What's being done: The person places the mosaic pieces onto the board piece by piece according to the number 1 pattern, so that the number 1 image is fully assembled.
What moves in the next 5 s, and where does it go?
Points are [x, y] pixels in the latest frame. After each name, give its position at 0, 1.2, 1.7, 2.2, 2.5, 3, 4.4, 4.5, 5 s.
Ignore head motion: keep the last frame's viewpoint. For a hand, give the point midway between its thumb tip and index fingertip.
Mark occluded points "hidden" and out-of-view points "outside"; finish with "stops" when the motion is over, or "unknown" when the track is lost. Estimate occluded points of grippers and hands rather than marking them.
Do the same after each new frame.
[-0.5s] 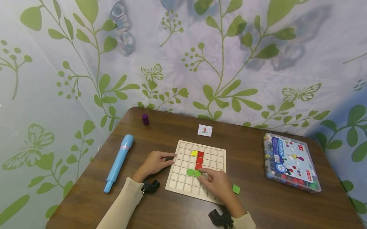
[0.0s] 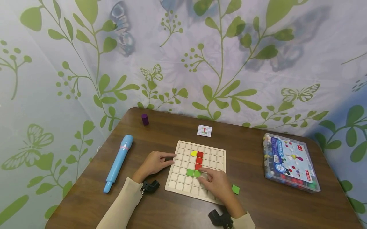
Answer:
green square mosaic tile: [236, 190] [236, 190] [236, 190] [236, 189] [235, 189] [235, 189] [232, 186] [231, 186] [221, 181]
right hand: [200, 175] [211, 180] [227, 185] [236, 189] [240, 191] [239, 192] [237, 190] [236, 189] [226, 183]

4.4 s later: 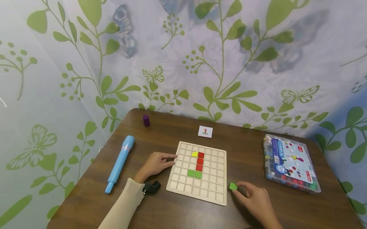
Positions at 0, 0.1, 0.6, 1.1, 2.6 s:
green square mosaic tile: [233, 186] [232, 186] [222, 181] [214, 180] hidden
right hand: [238, 190] [237, 189] [227, 184] [218, 182] unknown

